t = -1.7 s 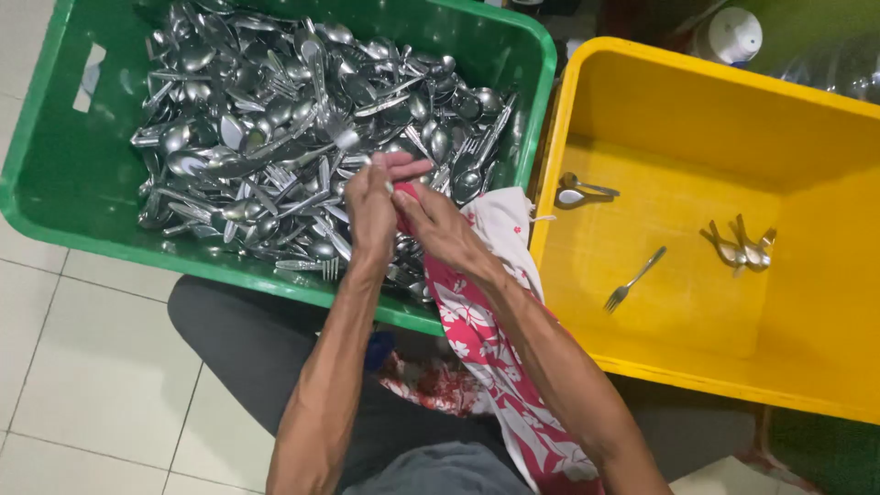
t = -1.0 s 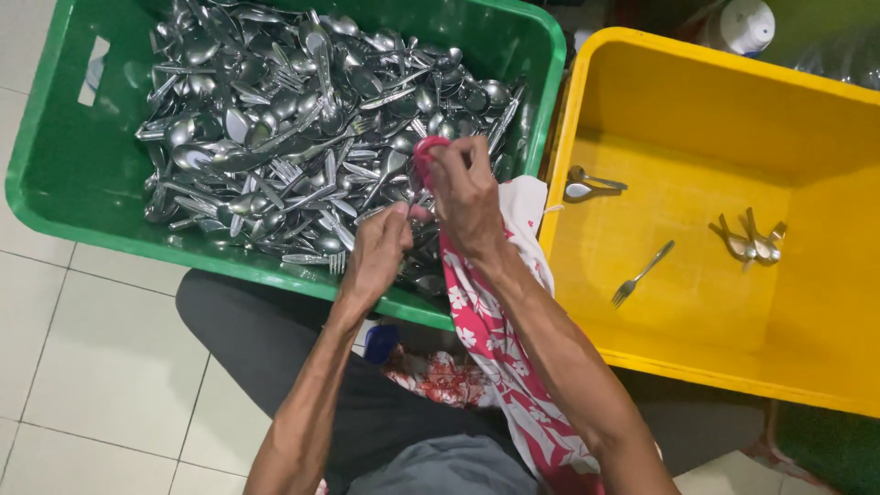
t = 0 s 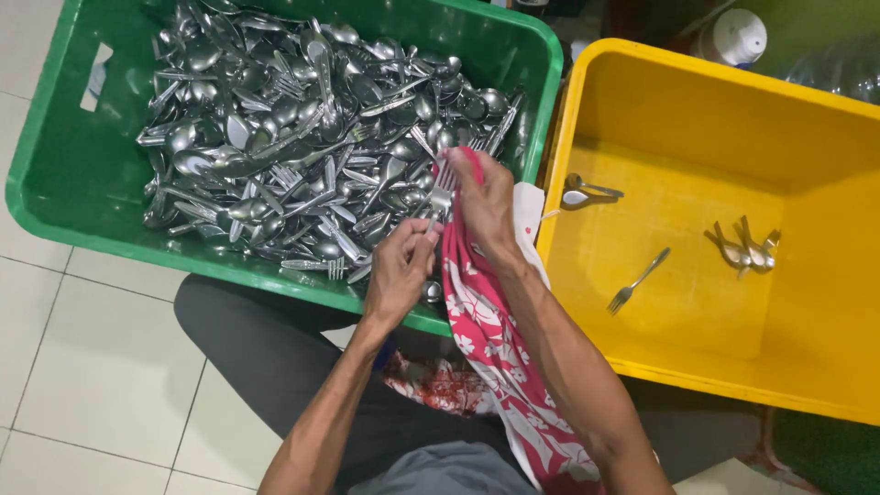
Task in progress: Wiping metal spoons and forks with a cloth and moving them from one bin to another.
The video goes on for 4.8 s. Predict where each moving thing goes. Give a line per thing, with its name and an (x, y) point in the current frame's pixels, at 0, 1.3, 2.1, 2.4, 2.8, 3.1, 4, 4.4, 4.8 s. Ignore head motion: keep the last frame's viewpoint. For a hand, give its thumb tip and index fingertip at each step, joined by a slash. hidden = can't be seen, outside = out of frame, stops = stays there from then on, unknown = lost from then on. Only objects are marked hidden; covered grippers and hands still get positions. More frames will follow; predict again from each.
metal fork: (435, 213) (410, 179) (371, 178) (322, 164) (413, 213) (402, 212) (391, 202) (372, 179) (309, 127)
left hand: (430, 237)/(438, 226) (416, 187)/(427, 178) (366, 163)/(391, 152) (325, 154)/(354, 145) (408, 218)/(428, 220) (399, 231)/(405, 214) (388, 189)/(409, 189) (357, 163)/(383, 158) (285, 110)/(313, 108)
right hand: (449, 152)/(445, 165) (419, 198)/(410, 201) (404, 216)/(417, 231) (411, 210)/(409, 226) (421, 187)/(417, 184) (440, 173)/(437, 168) (412, 209)/(411, 206) (399, 219)/(395, 216) (402, 271)/(403, 270)

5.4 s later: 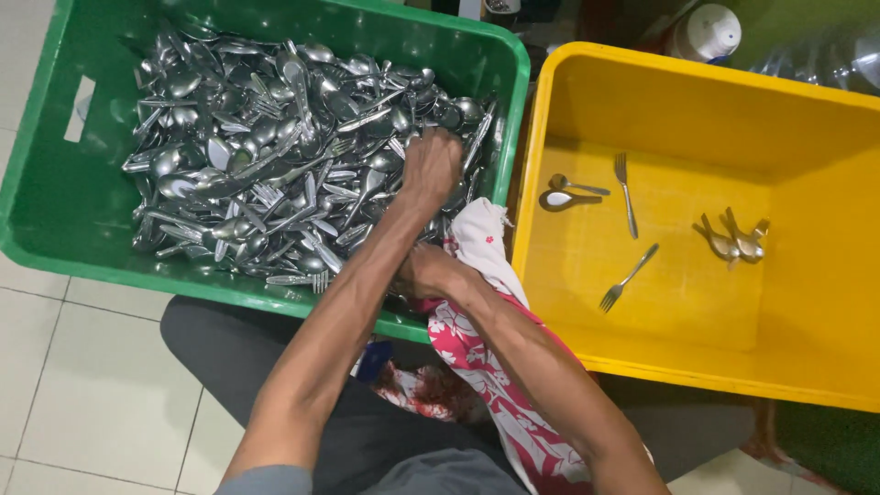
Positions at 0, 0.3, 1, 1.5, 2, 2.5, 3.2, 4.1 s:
red and white floral cloth: (478, 355) (479, 356) (481, 351) (475, 344) (476, 341) (470, 335) (471, 324) (468, 325)
metal spoon: hidden hidden (355, 149) (394, 178) (394, 187) (399, 192) (380, 175) (363, 189)
left hand: (452, 154)/(449, 147) (447, 157)/(447, 163) (353, 158)/(357, 154) (362, 214)/(363, 211) (368, 220)/(372, 218) (377, 219)/(379, 218) (350, 214)/(353, 213) (338, 216)/(342, 214)
right hand: (388, 288)/(408, 279) (391, 296)/(409, 281) (389, 269)/(392, 266) (377, 212)/(377, 207) (404, 188)/(405, 191) (412, 188)/(420, 190) (448, 169)/(443, 167) (439, 163)/(423, 142)

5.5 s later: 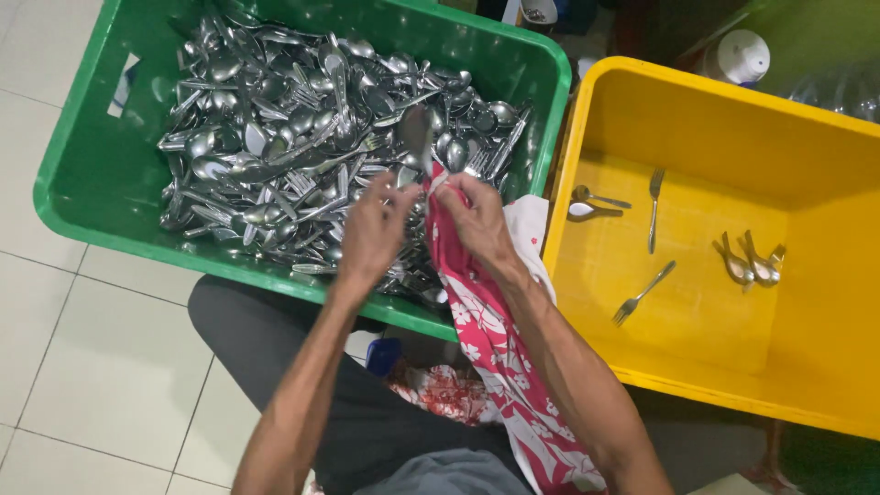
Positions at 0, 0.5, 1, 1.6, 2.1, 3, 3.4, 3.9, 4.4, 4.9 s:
metal spoon: (424, 154) (414, 163) (391, 179) (411, 198) (401, 208) (424, 209) (416, 207) (424, 215) (403, 210) (403, 197)
left hand: (414, 191)/(398, 188) (425, 201)/(418, 196) (389, 190)/(414, 198) (404, 214)/(416, 231) (402, 211)/(414, 229) (427, 227)/(425, 232) (412, 221)/(423, 234) (404, 199)/(407, 186) (367, 173)/(407, 158) (388, 159)/(409, 158)
right hand: (428, 196)/(426, 199) (441, 194)/(436, 201) (433, 191)/(432, 181) (420, 212)/(425, 208) (418, 198)/(406, 192) (447, 182)/(439, 178) (440, 177)/(429, 166) (440, 194)/(441, 197) (421, 214)/(420, 210) (412, 226)/(405, 227)

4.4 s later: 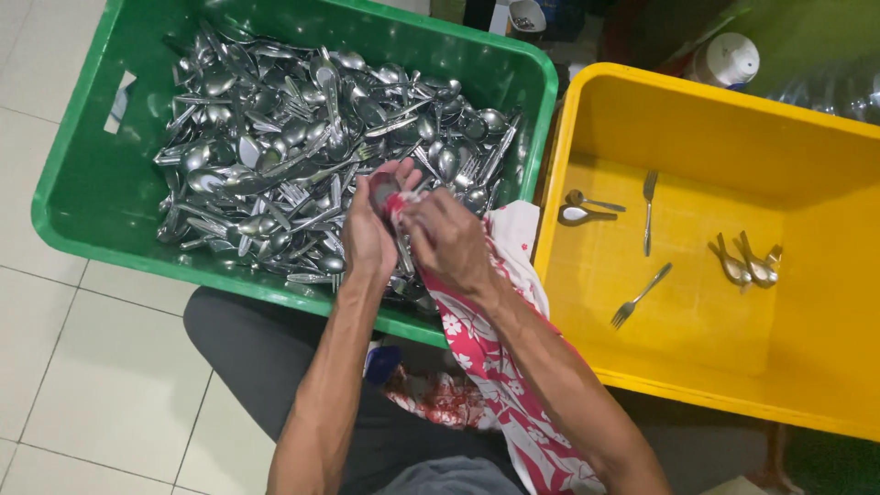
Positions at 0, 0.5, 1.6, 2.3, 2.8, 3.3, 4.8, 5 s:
metal spoon: (393, 213) (392, 200) (562, 186) (648, 249) stops
metal spoon: hidden hidden hidden hidden (284, 52) (411, 191) (392, 172) (381, 180)
left hand: (355, 177)/(394, 162) (375, 163)/(396, 161) (490, 144)/(503, 127) (360, 101)/(332, 94) (302, 91)/(306, 78) (385, 212)/(389, 211) (381, 188)/(368, 183) (401, 187)/(415, 215)
right hand: (410, 217)/(408, 213) (401, 228)/(394, 229) (452, 213)/(456, 206) (408, 237)/(407, 228) (411, 223)/(411, 225) (404, 207)/(402, 209) (425, 200)/(428, 195) (424, 210)/(421, 201)

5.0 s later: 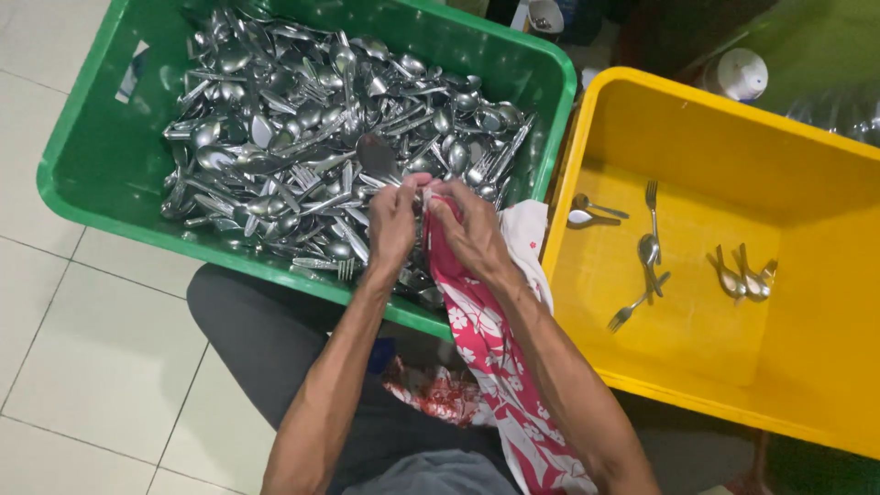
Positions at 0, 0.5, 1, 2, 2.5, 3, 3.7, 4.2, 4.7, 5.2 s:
metal spoon: (392, 170) (414, 195) (413, 198) (410, 219) (420, 216) (433, 162) (392, 166) (415, 198) (406, 214) (402, 222)
left hand: (411, 178)/(423, 207) (404, 208)/(416, 225) (402, 212)/(414, 229) (407, 229)/(415, 245) (409, 237)/(414, 248) (438, 228)/(418, 212) (411, 168)/(409, 146) (406, 193)/(423, 233) (394, 211)/(422, 228) (400, 233)/(399, 205)
right hand: (434, 203)/(430, 194) (426, 195)/(426, 198) (424, 195)/(423, 187) (417, 203)/(422, 204) (441, 172)/(435, 174) (472, 165)/(469, 170) (433, 196)/(436, 203) (425, 184)/(418, 174) (461, 162)/(456, 151) (410, 217)/(415, 216)

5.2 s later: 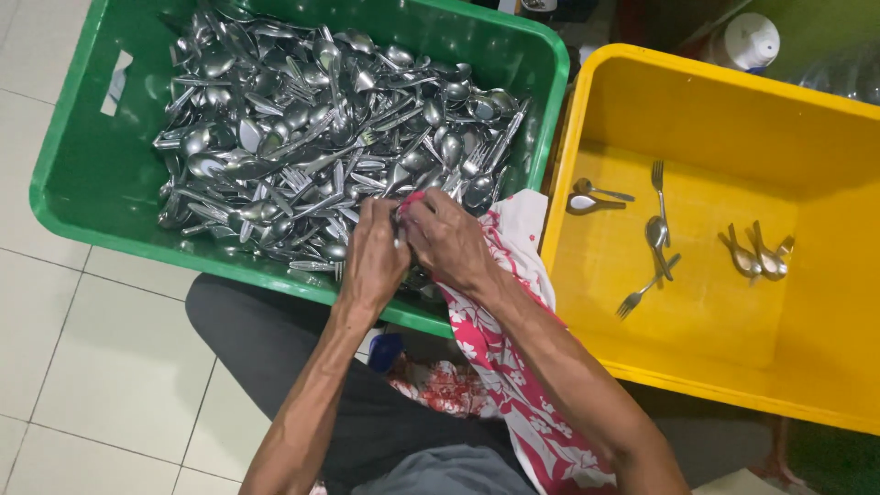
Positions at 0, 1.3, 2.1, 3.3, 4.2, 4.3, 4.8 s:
metal spoon: (400, 223) (363, 204) (402, 191) (405, 197) (380, 193) (372, 195) (385, 187)
left hand: (399, 233)/(396, 205) (306, 150)/(367, 154) (379, 154)/(419, 153) (381, 166)/(440, 187) (345, 176)/(361, 159) (331, 180)/(347, 163) (349, 140)/(393, 147)
right hand: (407, 218)/(412, 216) (427, 196)/(419, 186) (408, 209)/(403, 202) (407, 210)/(391, 193) (413, 221)/(393, 191) (412, 224)/(393, 194) (421, 214)/(418, 233)

